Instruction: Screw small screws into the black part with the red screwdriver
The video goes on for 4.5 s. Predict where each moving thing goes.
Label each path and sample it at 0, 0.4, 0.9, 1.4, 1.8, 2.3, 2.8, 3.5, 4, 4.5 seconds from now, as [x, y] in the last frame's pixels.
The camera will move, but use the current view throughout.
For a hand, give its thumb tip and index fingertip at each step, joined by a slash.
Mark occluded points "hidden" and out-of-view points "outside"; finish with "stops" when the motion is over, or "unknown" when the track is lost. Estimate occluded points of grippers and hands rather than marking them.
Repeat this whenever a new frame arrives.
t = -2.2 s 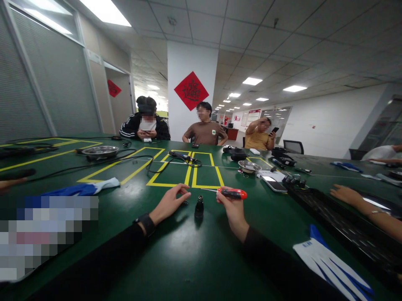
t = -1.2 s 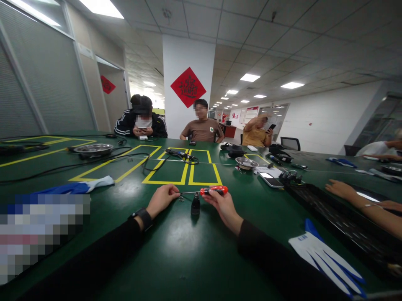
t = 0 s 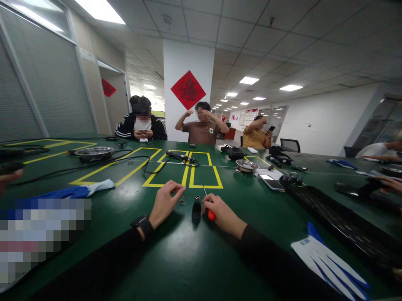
red and black screwdriver: [210, 210] [209, 210] [209, 209] [211, 211] [210, 213] [210, 209] [209, 214] [210, 212] [212, 211] [227, 192]
left hand: [184, 188]/[184, 191] [190, 196]/[194, 199] [198, 211]/[197, 217] [199, 205]/[199, 202] [199, 215]/[202, 198] [199, 214]/[199, 207] [198, 215]/[201, 204] [200, 209]/[201, 204] [199, 210]/[203, 203] [198, 214]/[203, 195]
right hand: [218, 213]/[205, 213] [211, 201]/[205, 199] [202, 213]/[200, 212] [209, 200]/[207, 202] [205, 206]/[205, 206] [202, 210]/[202, 211] [202, 208]/[200, 209] [212, 208]/[206, 207] [213, 207]/[207, 206] [218, 194]/[218, 187]

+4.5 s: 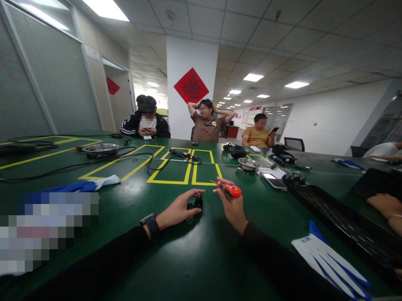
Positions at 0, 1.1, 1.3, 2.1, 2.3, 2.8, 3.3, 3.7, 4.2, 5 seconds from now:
left hand: [200, 210]/[205, 192] [203, 209]/[205, 198] [202, 207]/[205, 199] [202, 205]/[205, 201] [203, 206]/[204, 202] [202, 206]/[202, 202] [202, 206]/[202, 199] stops
right hand: [220, 191]/[220, 185] [219, 198]/[218, 193] [217, 195]/[217, 194] [220, 189]/[219, 183] [218, 191]/[219, 187] [215, 194]/[217, 184] [216, 196]/[219, 186] [216, 195]/[220, 187] [214, 196]/[219, 188] [217, 193]/[218, 185]

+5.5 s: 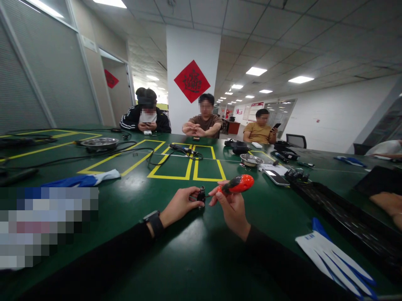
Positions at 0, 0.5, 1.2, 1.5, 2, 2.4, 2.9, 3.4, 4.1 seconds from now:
red and black screwdriver: [234, 186] [234, 184] [231, 182] [234, 183] [251, 189] [236, 190] [229, 187] stops
left hand: [205, 205]/[204, 196] [204, 203]/[206, 196] [203, 203]/[206, 195] [202, 202]/[205, 194] [202, 202]/[205, 194] [200, 205]/[202, 186] [188, 191]/[194, 180] [189, 192]/[186, 188] [187, 191]/[188, 188]
right hand: [218, 193]/[219, 185] [218, 191]/[222, 184] [219, 190]/[222, 185] [221, 190]/[220, 180] [237, 182]/[234, 186] [226, 184]/[229, 184] [224, 186]/[224, 183] [222, 187]/[222, 185] [226, 184]/[226, 185]

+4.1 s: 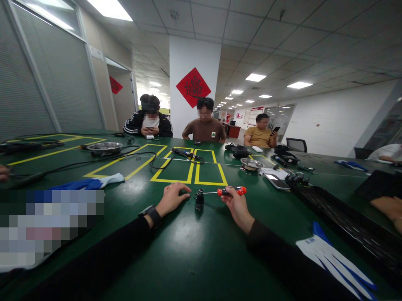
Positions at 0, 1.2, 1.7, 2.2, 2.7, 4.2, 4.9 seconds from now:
red and black screwdriver: [230, 192] [214, 213] [213, 212] [213, 211] [213, 213] [240, 188] [235, 195]
left hand: [190, 195]/[190, 192] [202, 198]/[204, 204] [203, 201]/[205, 207] [205, 203]/[200, 186] [205, 208]/[198, 201] [204, 207]/[204, 197] [204, 206]/[203, 200]
right hand: [227, 188]/[228, 188] [210, 204]/[206, 202] [208, 203]/[207, 203] [208, 201]/[208, 201] [205, 204]/[205, 205] [227, 192]/[224, 189] [220, 200]/[216, 197]

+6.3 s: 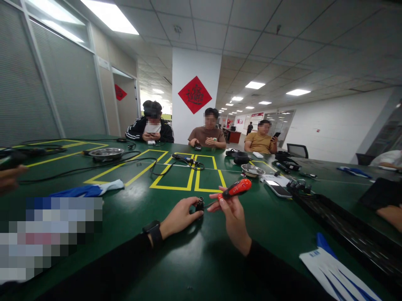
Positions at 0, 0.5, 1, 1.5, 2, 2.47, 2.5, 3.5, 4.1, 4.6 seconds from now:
red and black screwdriver: [234, 190] [232, 190] [231, 192] [234, 194] [236, 196] [234, 193] [234, 193] [234, 194] [229, 193] [237, 201]

